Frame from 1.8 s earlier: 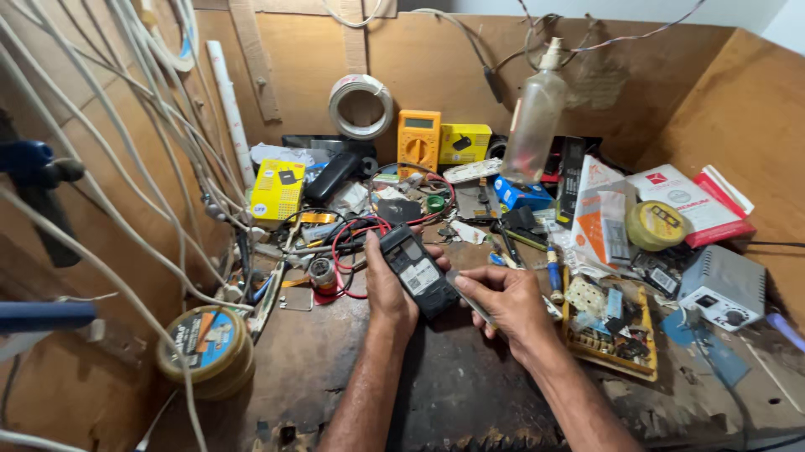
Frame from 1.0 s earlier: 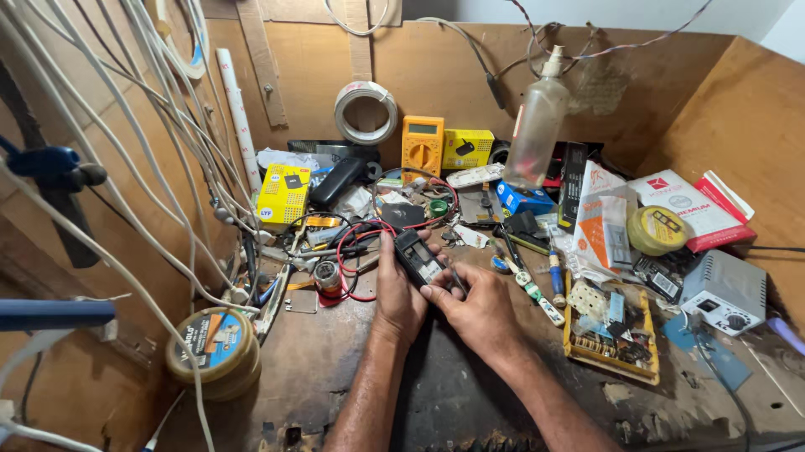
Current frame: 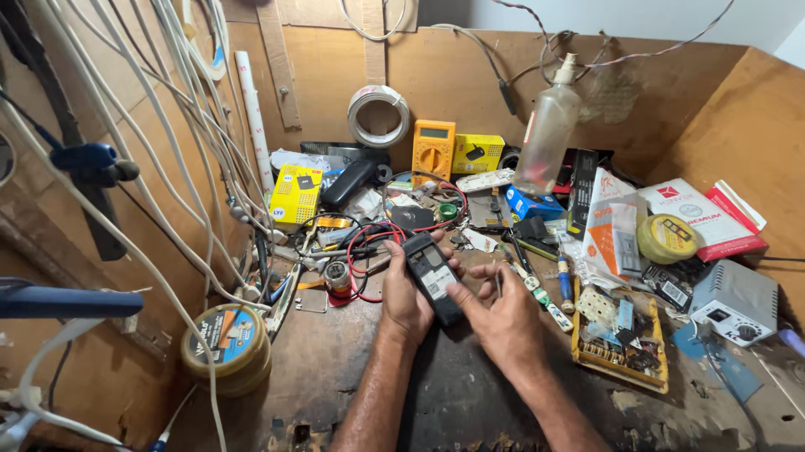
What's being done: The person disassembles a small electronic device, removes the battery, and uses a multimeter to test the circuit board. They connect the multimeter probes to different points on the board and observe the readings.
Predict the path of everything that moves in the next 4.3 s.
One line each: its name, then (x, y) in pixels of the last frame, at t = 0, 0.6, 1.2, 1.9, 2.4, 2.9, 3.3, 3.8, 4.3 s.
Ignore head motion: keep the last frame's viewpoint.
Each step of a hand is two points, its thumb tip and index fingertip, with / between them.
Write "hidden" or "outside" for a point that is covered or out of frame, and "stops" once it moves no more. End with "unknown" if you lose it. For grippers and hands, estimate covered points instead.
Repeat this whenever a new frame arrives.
phone circuit board with screen: (435, 279) (458, 285) (445, 264) (449, 281) (451, 284) (452, 285) (452, 287) (445, 280) (450, 292)
black phone back housing: (435, 279) (458, 284) (448, 261) (451, 277) (452, 280) (453, 281) (455, 281) (451, 272) (424, 262)
phone front housing with keypad: (435, 281) (458, 287) (447, 267) (450, 283) (452, 286) (453, 288) (453, 290) (446, 283) (451, 296)
flat metal pry tool: (498, 281) (499, 296) (495, 290) (483, 263) (479, 265) (480, 270) (495, 294) (492, 262) (493, 271)
left hand: (383, 241)/(439, 232) (443, 252)/(456, 255) (462, 285)/(437, 233) (465, 301)/(440, 252) (463, 304)/(448, 250) (465, 303)/(449, 253) (471, 300)/(452, 256) (465, 286)/(436, 247) (447, 274)/(424, 243)
right hand: (450, 286)/(475, 279) (466, 293)/(488, 313) (503, 287)/(487, 298) (484, 265)/(487, 253) (483, 268)/(481, 254) (481, 269)/(478, 261) (485, 273)/(477, 267) (493, 271)/(487, 268) (489, 268)/(486, 271)

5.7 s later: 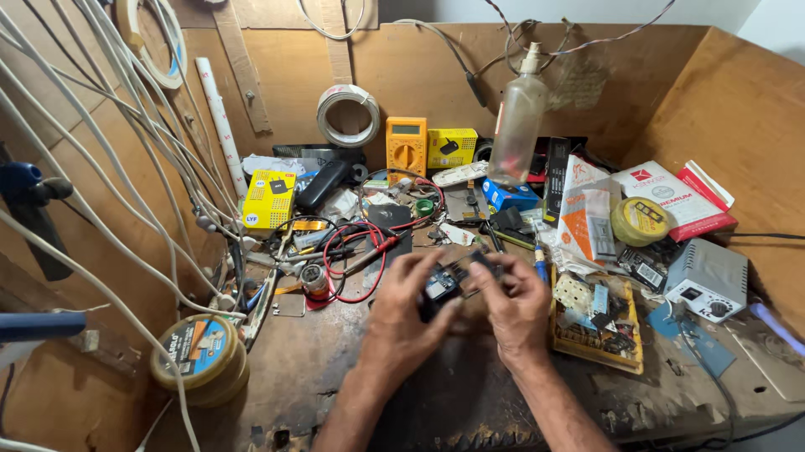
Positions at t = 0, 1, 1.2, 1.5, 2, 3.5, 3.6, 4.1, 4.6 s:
phone circuit board with screen: (440, 286) (396, 282) (395, 280) (417, 292) (430, 281) (420, 275) (419, 275) (416, 271) (412, 267)
black phone back housing: (475, 269) (544, 256) (536, 264) stops
phone front housing with keypad: (440, 290) (397, 284) (397, 283) (417, 295) (430, 283) (420, 278) (420, 278) (416, 274) (412, 269)
flat metal pry tool: (493, 266) (552, 272) (550, 274) (490, 268) (471, 290) (467, 283) (466, 284) (464, 284) (456, 282)
left hand: (453, 305)/(439, 251) (396, 304)/(359, 253) (392, 303)/(356, 250) (408, 319)/(388, 249) (407, 254)/(414, 245) (410, 276)/(401, 244) (410, 276)/(403, 244) (405, 274)/(395, 243) (403, 271)/(394, 242)
right hand: (476, 269)/(482, 260) (548, 271)/(580, 249) (545, 269)/(569, 241) (485, 267)/(480, 237) (455, 281)/(446, 264) (460, 279)/(462, 282) (458, 278)/(462, 279) (455, 279)/(456, 272) (451, 283)/(453, 266)

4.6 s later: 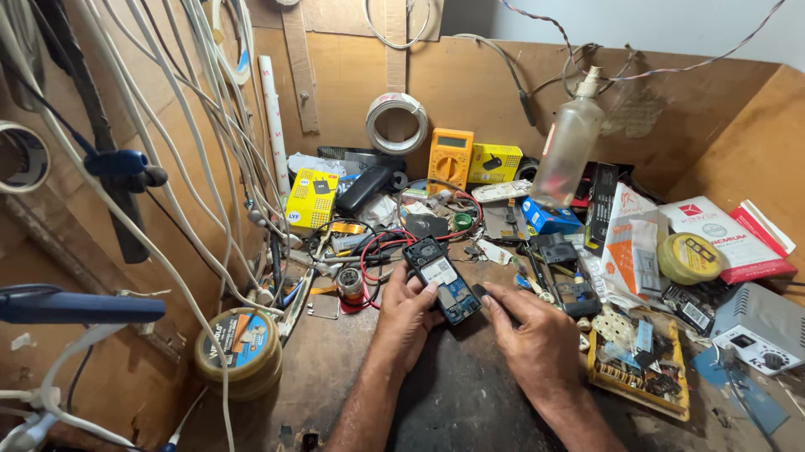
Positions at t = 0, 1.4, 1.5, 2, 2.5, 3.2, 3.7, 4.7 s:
phone circuit board with screen: (441, 280) (443, 283) (445, 283) (443, 280) (429, 272) (419, 283) (419, 285) (429, 291)
phone front housing with keypad: (441, 282) (443, 285) (445, 286) (443, 283) (442, 270) (457, 284) (459, 285) (546, 244)
flat metal pry tool: (491, 301) (486, 299) (486, 301) (494, 311) (466, 294) (475, 302) (480, 298) (560, 264)
left hand: (434, 283)/(426, 253) (436, 284)/(428, 253) (437, 284)/(430, 254) (435, 283)/(432, 254) (422, 260)/(437, 257) (407, 269)/(439, 248) (395, 257)/(436, 251) (407, 261)/(445, 260)
right hand: (485, 302)/(489, 285) (481, 299)/(485, 289) (481, 300)/(481, 296) (488, 299)/(482, 296) (458, 298)/(455, 288) (455, 297)/(476, 284) (464, 307)/(476, 288) (546, 274)/(577, 256)

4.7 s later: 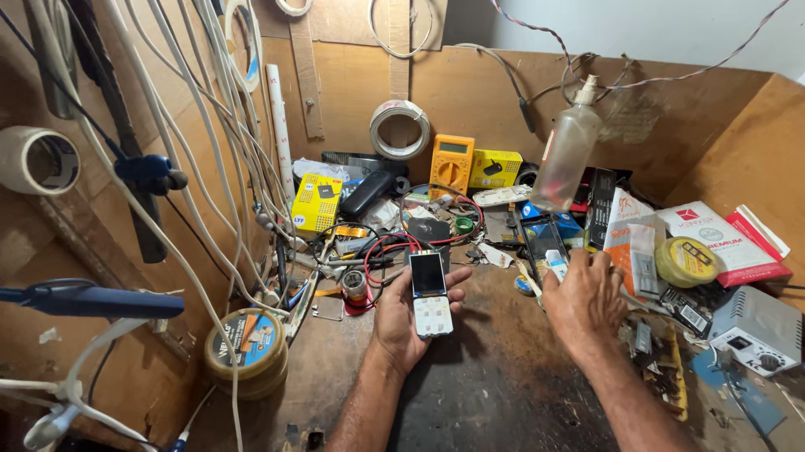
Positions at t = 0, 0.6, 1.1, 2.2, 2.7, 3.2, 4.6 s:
phone circuit board with screen: (430, 294) (443, 313) (445, 308) (445, 299) (442, 290) (446, 293) (445, 299)
flat metal pry tool: (558, 267) (566, 289) stops
white keypad dome sheet: (433, 315) (445, 331) (449, 329) (451, 321) (451, 312) (465, 309) (458, 288)
left hand: (409, 265)/(445, 263) (428, 276)/(445, 256) (433, 277)/(447, 259) (428, 274)/(444, 264) (425, 269)/(439, 255) (431, 277)/(411, 240) (455, 315)/(433, 282)
right hand: (545, 278)/(576, 261) (433, 244)/(457, 213) (442, 238)/(467, 216) (484, 249)/(496, 232) (439, 329)/(467, 290) (453, 328)/(483, 276) (487, 284)/(483, 283)

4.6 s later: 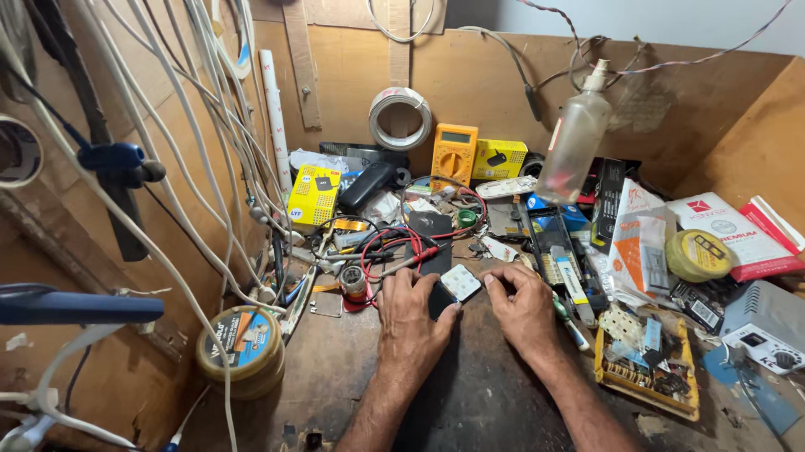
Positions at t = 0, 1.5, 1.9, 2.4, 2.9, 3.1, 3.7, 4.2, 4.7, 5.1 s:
phone circuit board with screen: (447, 294) (444, 294) (445, 290) (446, 291) (451, 290) (450, 290) (455, 294) (467, 294) stops
white keypad dome sheet: (460, 282) (456, 286) (451, 286) (492, 282) (512, 276) (522, 276) (620, 283) (571, 270) stops
green and white toothbrush: (562, 314) (562, 314) (562, 314) (562, 314) (562, 314) (562, 314) (562, 314) (562, 314) (557, 299) (546, 294)
right hand: (490, 278)/(486, 276) (470, 289)/(478, 289) (468, 292)/(472, 290) (512, 278)/(521, 276) (523, 281)/(530, 274) (522, 279)/(526, 275) (601, 270)/(604, 262) (592, 281)/(582, 264) (549, 301)/(554, 287) (537, 305)/(545, 284)

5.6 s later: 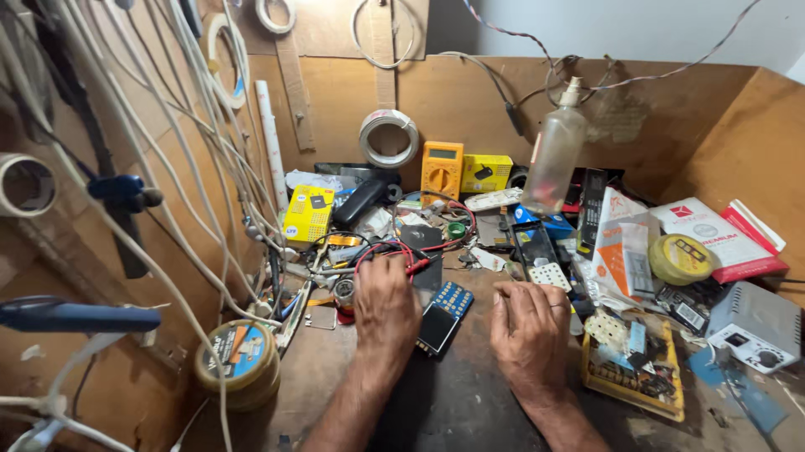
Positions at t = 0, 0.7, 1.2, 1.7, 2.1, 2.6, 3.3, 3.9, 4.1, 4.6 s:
red test probe with lead: (414, 267) (484, 271) (491, 291) (493, 294) (492, 292) (489, 295) (461, 291) (450, 293) (444, 294) (442, 299)
black test probe with lead: hidden hidden hidden (396, 255) (382, 248) (393, 221) (482, 290) (484, 290) (491, 304) (459, 301)
left hand: (403, 285)/(402, 268) (456, 282)/(460, 257) (390, 248)/(389, 242) (387, 287)/(391, 282) (380, 280)/(380, 284) (383, 224)/(386, 212) (468, 299)/(452, 296) (463, 297)/(459, 295) (448, 291)/(448, 287) (446, 294)/(448, 291)
right hand: (498, 298)/(501, 287) (479, 303)/(503, 266) (486, 298)/(496, 298) (485, 298)/(498, 297) (485, 298)/(496, 298) (480, 297)/(493, 302) (486, 312)/(488, 295) (479, 298)/(474, 304) (491, 295)/(488, 305) (456, 321)/(459, 321)

